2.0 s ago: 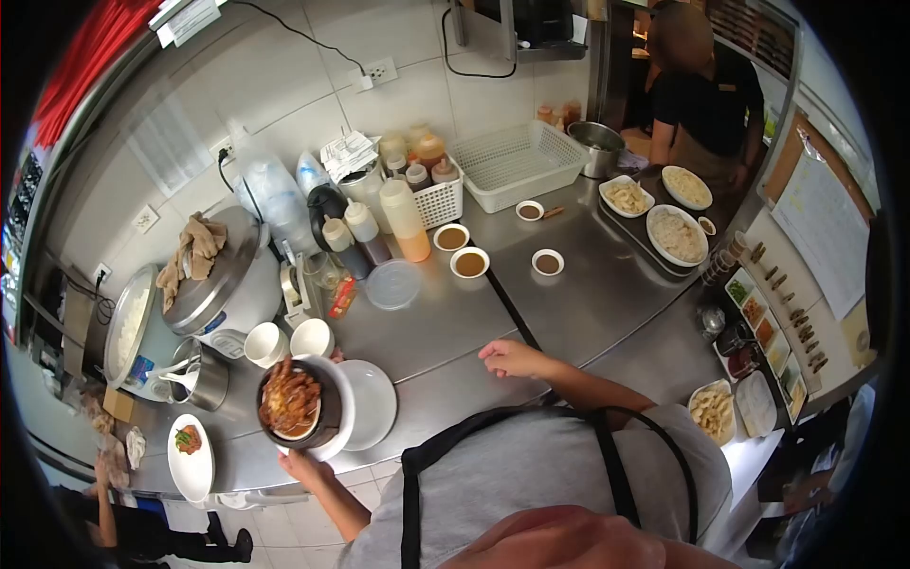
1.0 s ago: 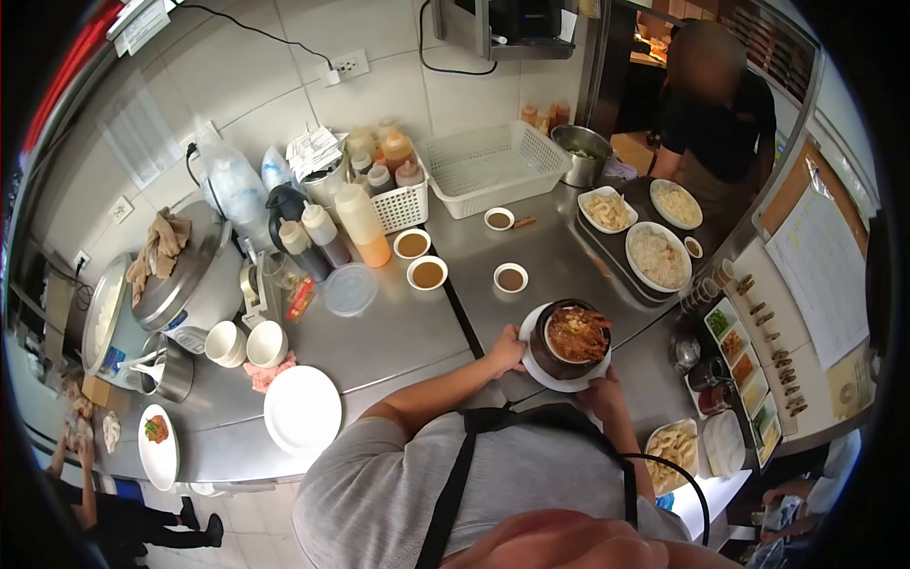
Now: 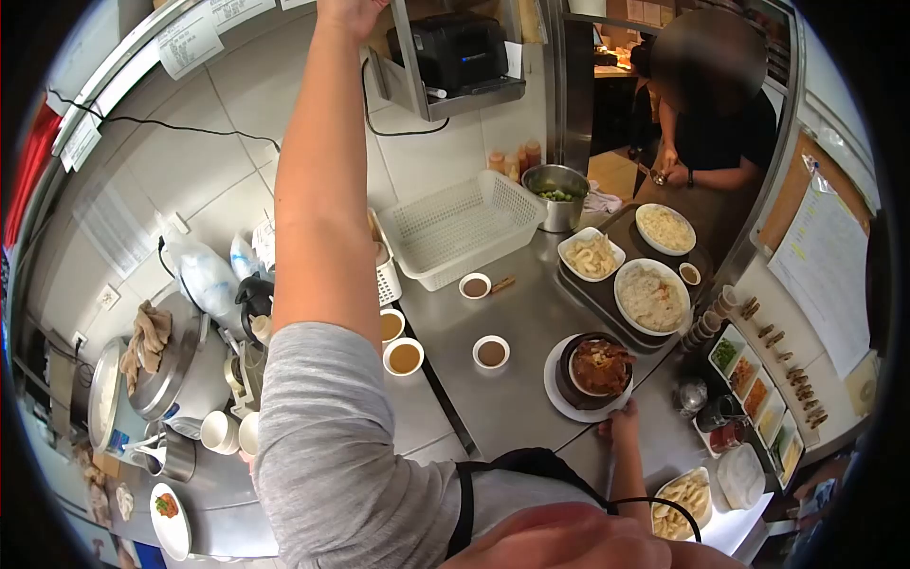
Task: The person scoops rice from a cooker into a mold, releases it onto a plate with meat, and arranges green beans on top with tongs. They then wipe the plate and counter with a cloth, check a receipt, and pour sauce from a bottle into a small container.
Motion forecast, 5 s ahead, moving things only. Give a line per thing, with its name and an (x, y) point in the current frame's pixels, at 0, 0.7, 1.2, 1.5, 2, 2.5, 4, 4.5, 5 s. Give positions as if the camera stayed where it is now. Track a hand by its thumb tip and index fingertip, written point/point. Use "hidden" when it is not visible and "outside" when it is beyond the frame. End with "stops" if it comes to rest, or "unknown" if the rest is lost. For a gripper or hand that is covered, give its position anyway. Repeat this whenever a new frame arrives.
dark sauce squeeze bottle with tan cap: (264, 333) (264, 333) (264, 333) (273, 342) (268, 344) (472, 357) (494, 380) (467, 393) (466, 396)
small metal spoon: hidden hidden hidden hidden hidden hidden (745, 411) (624, 363) (753, 406)
left hand: outside (423, 217)/(430, 191) (325, 397)/(328, 386) (289, 358)/(279, 361) (286, 337)/(261, 345) (463, 377)/(465, 338) (504, 395)/(492, 359) (480, 402)/(458, 371) (479, 403)/(458, 372)
right hand: (613, 413)/(621, 397) (626, 409)/(643, 377) (580, 419)/(584, 378) (536, 459)/(536, 420) (600, 454)/(608, 423) (740, 412)/(742, 411) (748, 413)/(748, 415) (646, 366)/(647, 362) (755, 416)/(755, 413)

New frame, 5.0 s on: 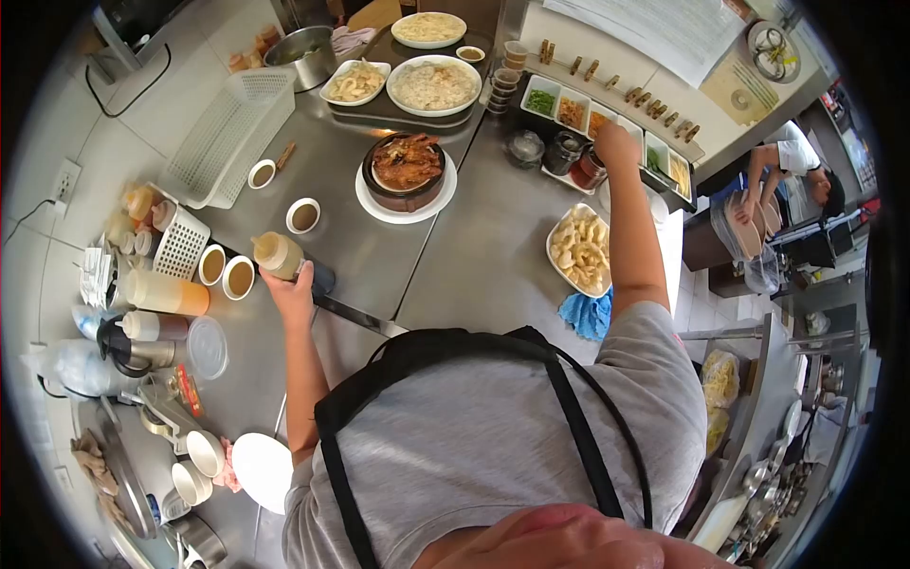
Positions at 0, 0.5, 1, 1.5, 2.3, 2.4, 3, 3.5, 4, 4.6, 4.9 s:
dark sauce squeeze bottle with tan cap: (291, 265) (293, 269) (292, 268) (287, 277) (152, 375) (152, 374) (154, 365) stops
wooden clothespin: (286, 154) (286, 154) (286, 154) (286, 154) (286, 154) (286, 154) (286, 154) (286, 154) (300, 137) (466, 139) (455, 155)
small metal spoon: hidden hidden (643, 162) (408, 135) (592, 110) (618, 126) (610, 82) hidden hidden hidden hidden
left hand: (307, 262)/(272, 249) (310, 268)/(271, 253) (310, 268)/(275, 255) (307, 276)/(270, 263) (152, 356)/(144, 381) (151, 352)/(143, 378) (149, 372)/(145, 402) (142, 373)/(125, 391) (145, 457)/(126, 468) (145, 422)/(122, 432) (151, 429)/(130, 439)
right hand: (605, 137)/(605, 136) (620, 168)/(620, 180) (634, 166)/(630, 176) (431, 145)/(444, 147) (608, 132)/(603, 146) (626, 143)/(624, 154) (595, 89)/(606, 90) (313, 111)/(316, 113) (308, 130)/(311, 130) (478, 131)/(479, 133) (463, 149)/(465, 152)

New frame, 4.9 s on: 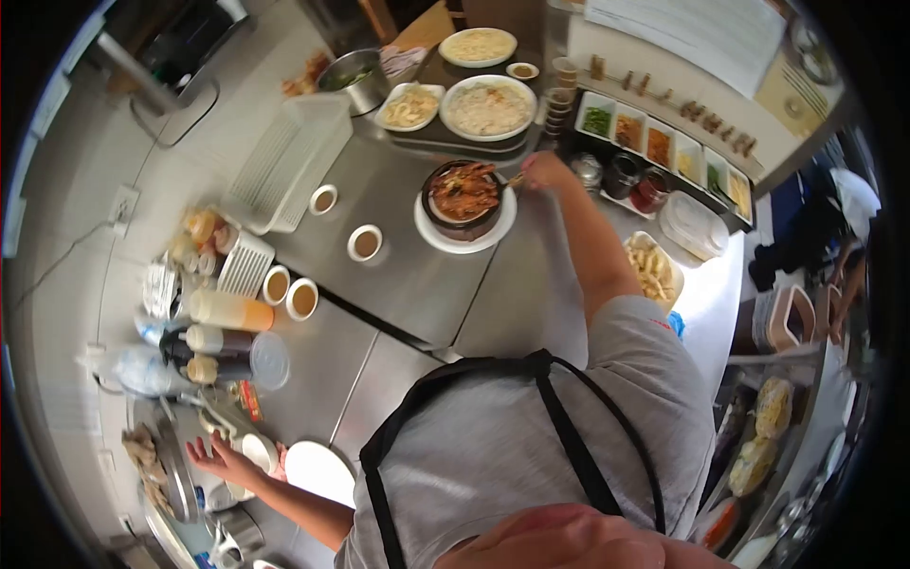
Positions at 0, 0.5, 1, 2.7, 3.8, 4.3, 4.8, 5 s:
white paper receipt: hidden hidden hidden hidden (134, 265) (160, 281) (139, 308) (139, 308)
left hand: (209, 436)/(187, 442) (177, 324)/(161, 315) (168, 324)/(159, 312) (86, 64)/(92, 63) (127, 270)/(127, 274) (157, 283)/(149, 291) (161, 397)/(177, 405) (230, 500)/(245, 501)
right hand: (521, 174)/(523, 177) (593, 134)/(587, 135) (760, 146)/(760, 139) (475, 99)/(465, 85) (409, 319)/(416, 317) (412, 314)/(412, 312) (386, 300)/(389, 299) (386, 303)/(388, 301)

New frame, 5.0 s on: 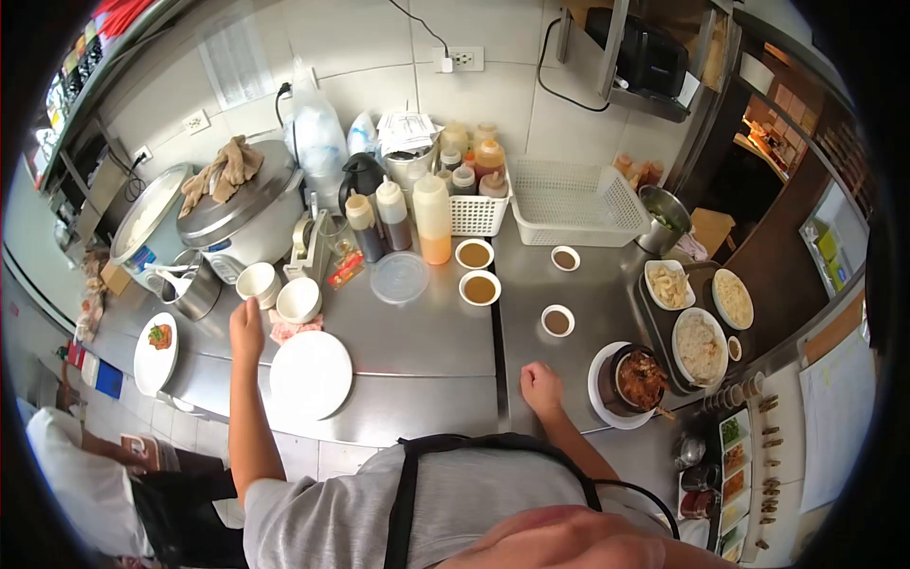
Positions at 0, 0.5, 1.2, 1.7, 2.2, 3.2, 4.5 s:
small white plate: (310, 376) (310, 376) (310, 376) (306, 376) (303, 370) (252, 342) (252, 342)
large white plate with meat and green beans: (155, 354) (155, 354) (155, 354) (155, 354) (155, 354) (158, 336) (157, 332)
left hand: (252, 297)/(258, 313) (289, 327)/(294, 317) (343, 375)/(349, 377) (212, 473)/(212, 468) (155, 454)/(154, 450) (138, 339)/(142, 339) (182, 276)/(186, 272)
right hand: (527, 371)/(528, 371) (529, 403)/(529, 402) (523, 420)/(524, 419) (323, 390)/(327, 369) (315, 379)/(330, 368) (173, 273)/(181, 278) (176, 275)/(178, 267)

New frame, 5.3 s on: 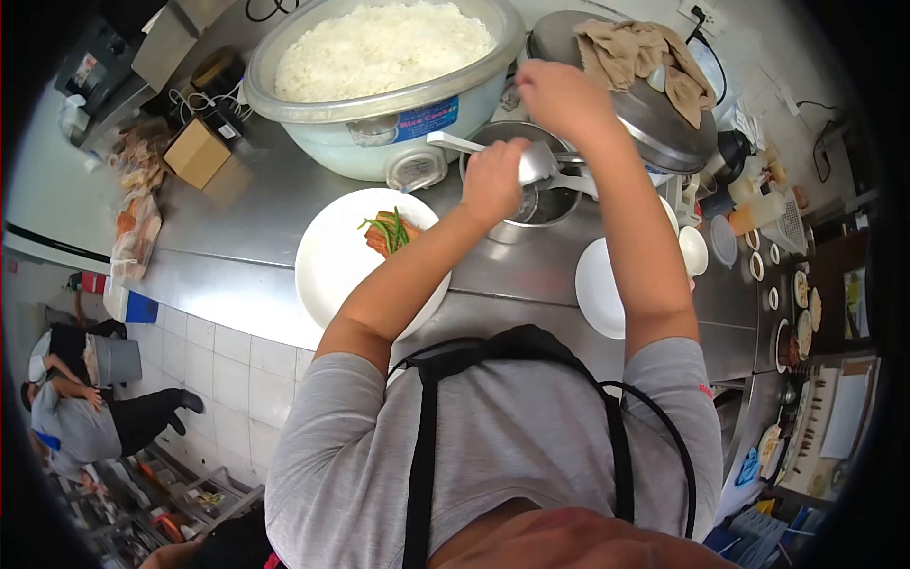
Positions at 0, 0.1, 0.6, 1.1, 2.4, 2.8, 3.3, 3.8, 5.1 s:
white plastic rice paddle: (569, 182) (569, 182) (575, 192) (535, 155) (563, 140) (635, 172) (564, 147) (630, 159) (457, 6)
round metal rice mold: (520, 199) (520, 199) (520, 199) (520, 168) (502, 146) (499, 146) (506, 132) (505, 149) (288, 19)
metal ladle: (535, 161) (522, 149) (550, 158) hidden (550, 178) stops
left hand: (509, 171)/(517, 139) (504, 165)/(497, 130) (543, 157)/(505, 128) (507, 161)/(503, 141) (487, 131)/(468, 119) (488, 140)/(472, 113) (501, 155)/(496, 114) (492, 181)/(520, 175) (276, 20)/(288, 13)
right hand: (534, 93)/(533, 89) (556, 133)/(555, 126) (521, 199)/(521, 170) (552, 155)/(560, 133) (624, 162)/(613, 152) (646, 202)/(636, 181) (610, 220)/(608, 197) (636, 245)/(641, 218) (469, 13)/outside

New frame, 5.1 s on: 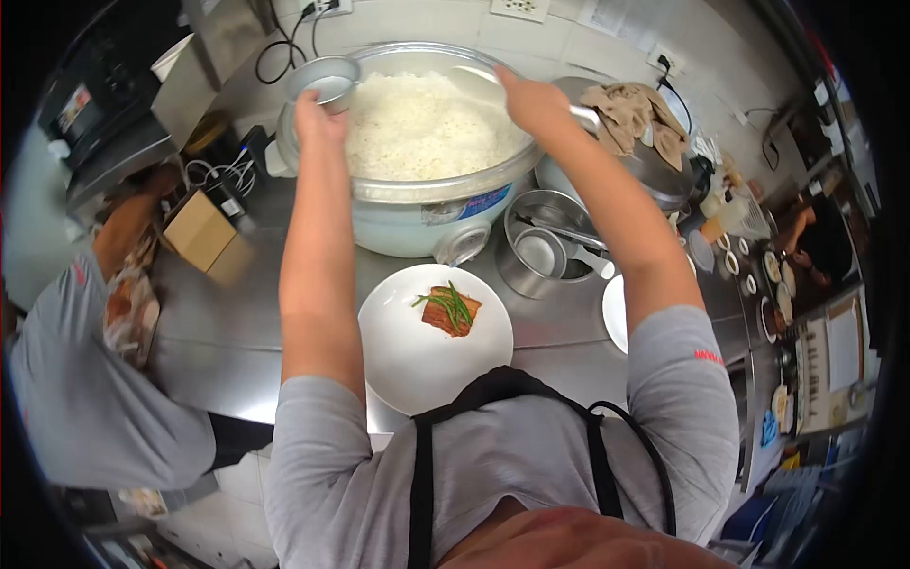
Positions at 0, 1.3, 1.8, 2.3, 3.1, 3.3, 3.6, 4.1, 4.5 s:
white plastic rice paddle: (515, 91) (442, 156) (446, 84) (400, 60) (412, 146) (430, 154) (453, 104) (368, 85) (390, 76)
round metal rice mold: (324, 84) (342, 81) (350, 94) (368, 102) (356, 86) (354, 84) (352, 87) (353, 101) (371, 97)
left hand: (320, 83)/(325, 77) (327, 83)/(334, 78) (343, 94)/(335, 101) (351, 92)/(362, 91) (339, 86)/(349, 79) (338, 86)/(347, 80) (339, 91)/(342, 87) (348, 94)/(355, 90) (355, 91)/(367, 89)
right hand: (523, 98)/(511, 82) (469, 150)/(448, 143) (474, 88)/(467, 81) (441, 77)/(433, 55) (443, 138)/(420, 130) (459, 152)/(442, 151) (480, 105)/(470, 103) (425, 110)/(398, 83) (440, 75)/(405, 65)

